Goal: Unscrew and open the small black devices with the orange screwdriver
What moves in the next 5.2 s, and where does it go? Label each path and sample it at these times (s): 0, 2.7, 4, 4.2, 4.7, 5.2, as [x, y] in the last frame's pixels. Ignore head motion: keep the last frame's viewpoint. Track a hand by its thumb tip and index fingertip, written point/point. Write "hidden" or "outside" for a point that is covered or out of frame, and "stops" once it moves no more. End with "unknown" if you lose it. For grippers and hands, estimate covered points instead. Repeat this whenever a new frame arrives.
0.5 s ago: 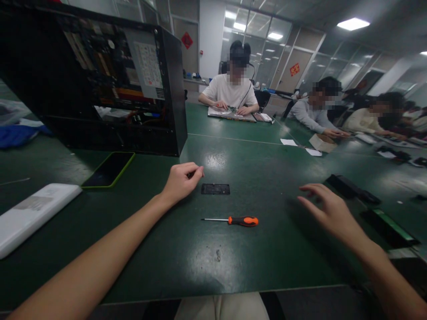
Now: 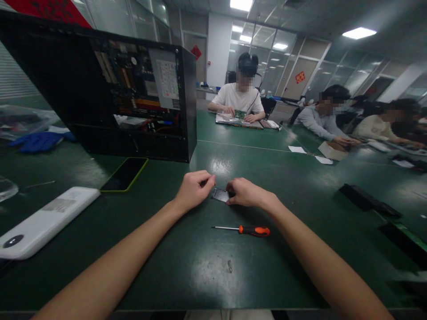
small black device with green circuit board: [357, 197] [357, 197] [357, 197] [357, 197] [357, 197] [341, 188]
small black device with green circuit board: [406, 243] [405, 245] [403, 234] [404, 242] stops
thin black cover plate: [222, 195] [402, 236] [401, 227] [406, 237] stops
thin black cover plate: [358, 194] [358, 194] [358, 194] [358, 194] [358, 194] [342, 184]
left hand: [215, 178]/[213, 188] [226, 188]/[223, 199] [228, 192]/[224, 202] stops
right hand: [228, 205]/[227, 197] [409, 243]/[413, 244] [390, 229]/[400, 221] [411, 223]/[410, 221] [382, 220]/[397, 216] [339, 190]/[343, 186]

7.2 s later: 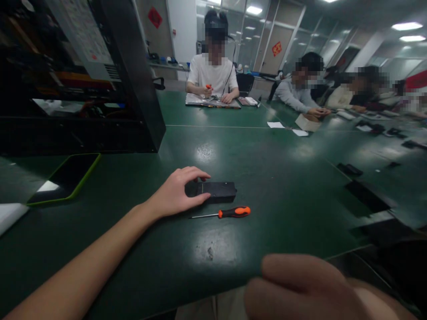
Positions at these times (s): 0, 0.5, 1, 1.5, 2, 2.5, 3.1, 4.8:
orange and black screwdriver: [227, 213] [227, 213] [227, 213] [227, 213] [227, 213] [242, 197] [241, 157] [226, 167]
small black device with green circuit board: [366, 197] [366, 197] [368, 195] [366, 194] [358, 189] stops
left hand: [209, 195]/[209, 180] [211, 195]/[211, 182] [210, 195]/[211, 182] [210, 195]/[212, 181] [216, 198]/[218, 185] [213, 201]/[215, 183] [218, 200]/[218, 188] [217, 201]/[218, 182]

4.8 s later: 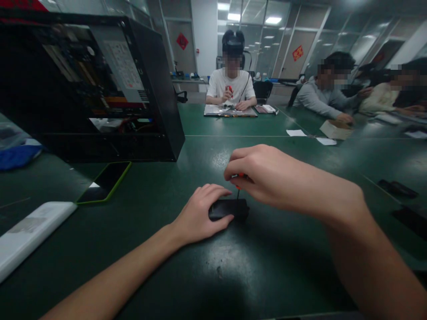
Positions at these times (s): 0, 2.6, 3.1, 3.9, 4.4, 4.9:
orange and black screwdriver: [240, 182] [244, 183] [237, 188] [235, 187] [236, 194] [233, 196]
small black device with green circuit board: [230, 211] [233, 210] [229, 211] [229, 211] [221, 212] [227, 211]
left hand: [230, 214]/[232, 195] [226, 209]/[223, 185] [225, 222]/[228, 200] [227, 213]/[229, 200] stops
right hand: [237, 179]/[238, 187] [243, 181]/[243, 190] [233, 182]/[234, 191] [231, 182]/[234, 189] [232, 199]/[231, 202] [230, 191]/[229, 194]

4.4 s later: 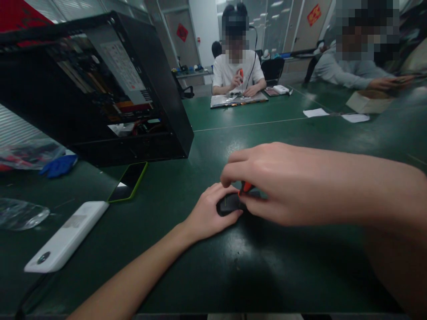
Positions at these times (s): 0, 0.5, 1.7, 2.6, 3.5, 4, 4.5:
orange and black screwdriver: [245, 188] [242, 190] hidden [297, 194] [298, 191] [296, 198] [294, 205]
left hand: [239, 211]/[239, 196] [240, 209]/[239, 195] [249, 216]/[255, 200] [249, 217]/[253, 199] [250, 218]/[253, 199] [248, 218]/[251, 198] [248, 218]/[249, 199]
right hand: [241, 194]/[239, 196] [237, 186]/[238, 188] unknown

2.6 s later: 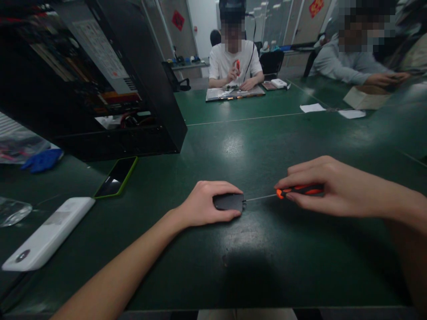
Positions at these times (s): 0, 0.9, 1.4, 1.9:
orange and black screwdriver: [288, 191] [289, 189] [288, 195] [285, 202]
right hand: [290, 199]/[275, 196] [288, 196]/[275, 194] [280, 200]/[268, 200] [283, 206]/[274, 201]

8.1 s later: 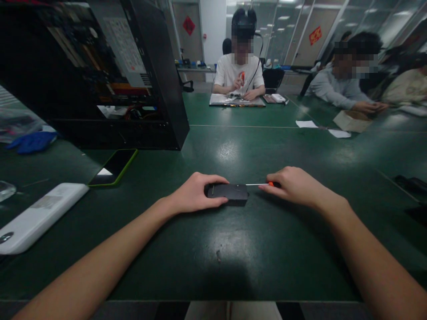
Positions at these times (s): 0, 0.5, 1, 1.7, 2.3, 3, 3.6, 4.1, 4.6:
orange and black screwdriver: [275, 184] [262, 190] [259, 190] [266, 183] [262, 191] [257, 204] stops
small black device with green circuit board: [228, 194] [228, 194] [228, 192] [227, 193] [227, 195] [227, 193] [226, 196] [374, 159] [386, 177]
thin black cover plate: [228, 191] [227, 190] [228, 189] [227, 183] [231, 181] [242, 172] [239, 174] stops
left hand: [227, 200]/[230, 186] [227, 200]/[230, 185] [227, 198]/[230, 185] [222, 191]/[225, 177] [224, 180]/[228, 177] [224, 200]/[226, 185] [219, 174]/[218, 178] [223, 177]/[218, 184] [223, 175]/[217, 186]
right hand: [261, 187]/[273, 191] [249, 196]/[257, 195] [249, 199]/[252, 197] [254, 190]/[258, 190] [250, 188]/[245, 172] [251, 172]/[252, 169] [230, 205]/[227, 187] [367, 162]/[382, 162] [364, 168]/[380, 168]

